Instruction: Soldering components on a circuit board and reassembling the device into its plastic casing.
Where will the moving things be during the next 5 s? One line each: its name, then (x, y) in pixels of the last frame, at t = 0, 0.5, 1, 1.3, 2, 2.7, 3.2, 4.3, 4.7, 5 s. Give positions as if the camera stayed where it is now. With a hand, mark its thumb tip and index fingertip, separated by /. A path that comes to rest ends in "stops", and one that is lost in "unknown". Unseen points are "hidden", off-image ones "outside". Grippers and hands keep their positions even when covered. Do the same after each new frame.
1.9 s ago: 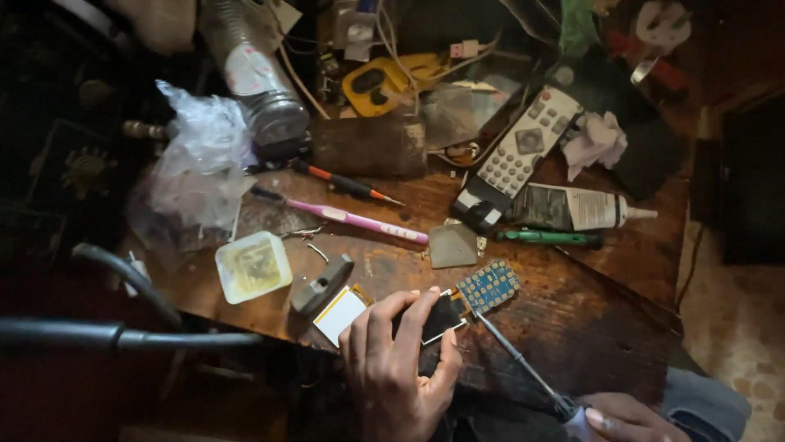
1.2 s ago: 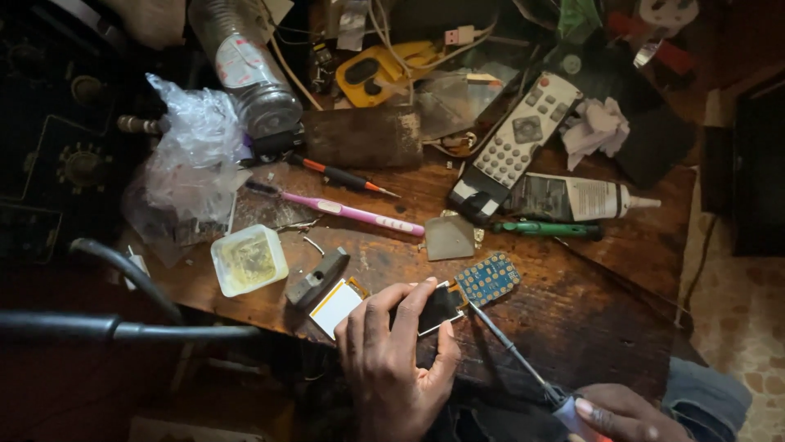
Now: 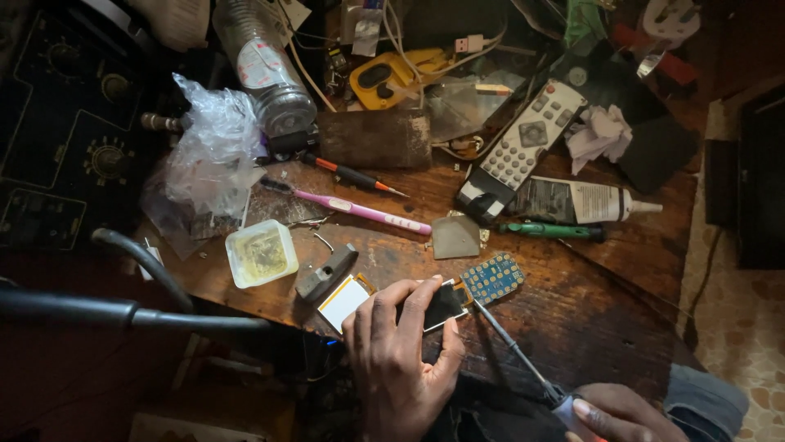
soldering iron with pale blue handle: (551, 389) (548, 389) (543, 387) (542, 388) (543, 387) (541, 383) (542, 383) (537, 373) stops
right hand: outside/(579, 394) outside/(569, 400) (565, 429)/(559, 405) (567, 430)/(561, 405) outside/(558, 398) (568, 430)/(558, 403) (564, 439)/(554, 399) (554, 440)/(543, 386) stops

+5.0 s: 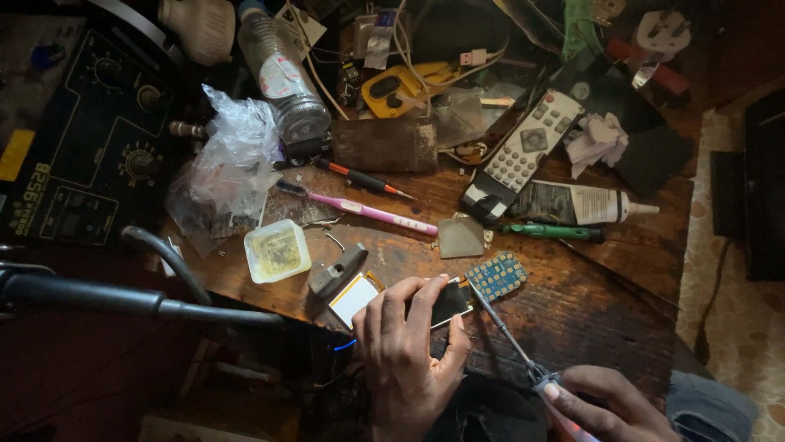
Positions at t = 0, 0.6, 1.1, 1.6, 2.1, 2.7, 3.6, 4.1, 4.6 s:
soldering iron with pale blue handle: (537, 372) (537, 370) (536, 368) (549, 381) (545, 378) (545, 380) (550, 389) (567, 387) (575, 380)
right hand: (558, 440)/(544, 381) (559, 441)/(542, 381) (562, 441)/(544, 382) outside/(559, 398) (569, 439)/(552, 395) (569, 439)/(556, 398) outside/(561, 402) outside/(596, 397) (593, 411)/(606, 389)

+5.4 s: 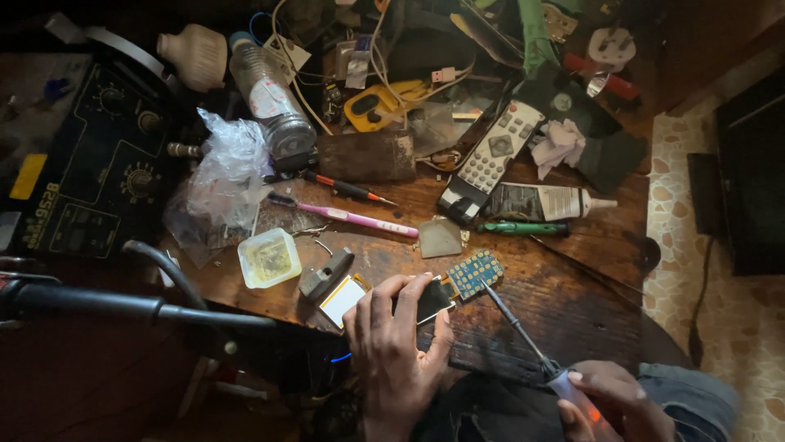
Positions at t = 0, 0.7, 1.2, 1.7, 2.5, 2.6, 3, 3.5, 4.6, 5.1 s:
soldering iron with pale blue handle: (551, 368) (553, 379) (558, 383) (565, 384) (590, 366) (618, 345) outside outside outside outside
blue phone circuit board with screen: (453, 285) (450, 297) (449, 308) (450, 318) (459, 311) (460, 312) (466, 305) (471, 305) (470, 305) (471, 317)
left hand: (442, 312)/(429, 276) (440, 324)/(432, 290) (447, 334)/(431, 295) (447, 342)/(431, 297) (458, 338)/(437, 297) (460, 337)/(440, 296) (463, 331)/(442, 292) (470, 332)/(447, 293) (468, 336)/(448, 292) (473, 347)/(457, 306)
right hand: (566, 394)/(575, 376) (557, 403)/(571, 383) (562, 406)/(573, 385) (567, 403)/(576, 383) (597, 380)/(609, 368) (633, 358)/(641, 349) outside outside (486, 316)/(472, 276) (485, 311)/(472, 296)

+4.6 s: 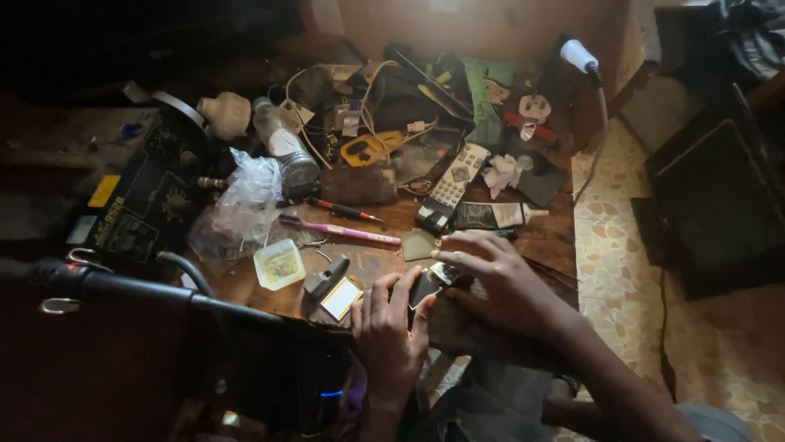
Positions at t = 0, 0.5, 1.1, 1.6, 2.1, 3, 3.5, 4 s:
blue phone circuit board with screen: (435, 277) (436, 286) (434, 297) (427, 304) (425, 304) hidden hidden hidden
yellow plastic phone casing: (369, 149) (369, 149) (369, 149) (369, 149) (369, 149) (369, 149) (369, 149) (351, 154)
left hand: (433, 296)/(418, 268) (436, 298)/(425, 277) (414, 294)/(414, 287) (405, 294)/(410, 293) (402, 293)/(407, 292) (397, 293)/(400, 291) (418, 288)/(409, 285) (407, 286)/(406, 285)
right hand: (449, 292)/(436, 257) (448, 286)/(437, 273) (444, 293)/(442, 281) (437, 305)/(439, 301) (433, 324)/(416, 287) (345, 113)/(330, 77) (328, 103)/(305, 98) (347, 153)/(363, 154)

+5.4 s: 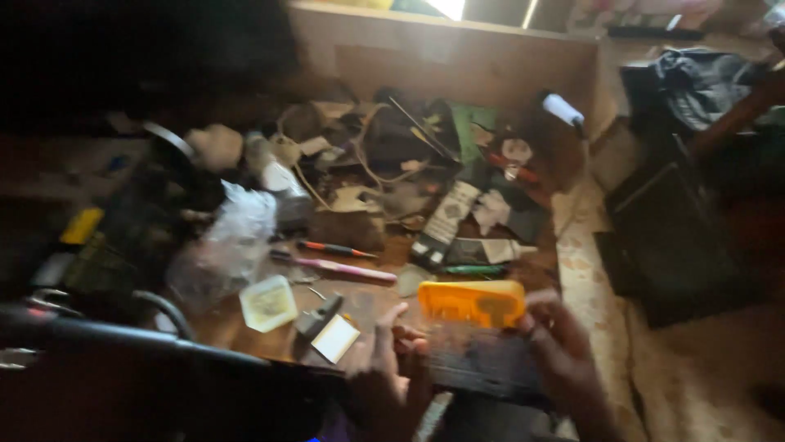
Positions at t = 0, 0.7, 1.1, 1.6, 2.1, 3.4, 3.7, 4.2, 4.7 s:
yellow plastic phone casing: (471, 303) (463, 329) stops
left hand: (423, 340)/(405, 305) (452, 343)/(439, 319) (484, 369)/(457, 317) (477, 372)/(453, 312) (486, 373)/(456, 315) (480, 375)/(458, 315) (484, 371)/(458, 316) (473, 376)/(460, 315) (470, 370)/(463, 316)
right hand: (525, 321)/(518, 323) (512, 361)/(504, 348) (502, 364)/(494, 348) (478, 356)/(464, 345) (486, 354)/(480, 351) (477, 353)/(464, 343) (478, 357)/(468, 346) (471, 367)/(475, 358) (498, 339)/(489, 317)

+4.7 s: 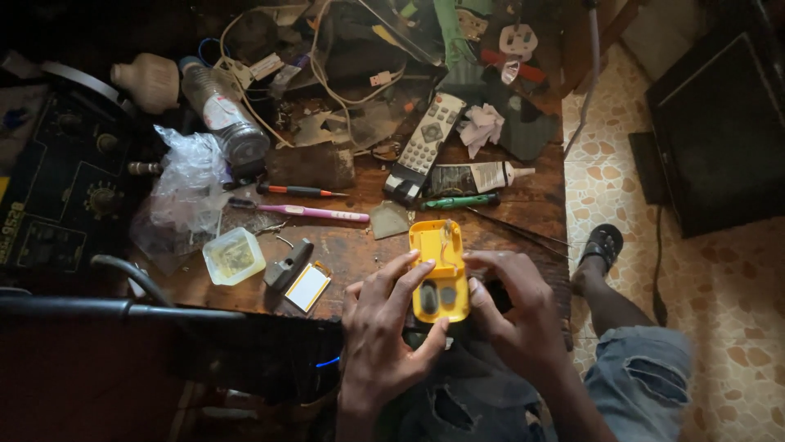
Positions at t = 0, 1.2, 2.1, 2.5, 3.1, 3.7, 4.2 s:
yellow plastic phone casing: (438, 271) (434, 290) stops
left hand: (441, 321)/(432, 264) (423, 336)/(433, 267) (425, 337)/(435, 268) (425, 337)/(434, 269) (429, 333)/(438, 276) stops
right hand: (474, 286)/(465, 262) (482, 290)/(478, 268) (499, 271)/(487, 269) (507, 277)/(488, 273) (493, 277)/(488, 271) (486, 293)/(470, 286) (479, 294)/(477, 293)

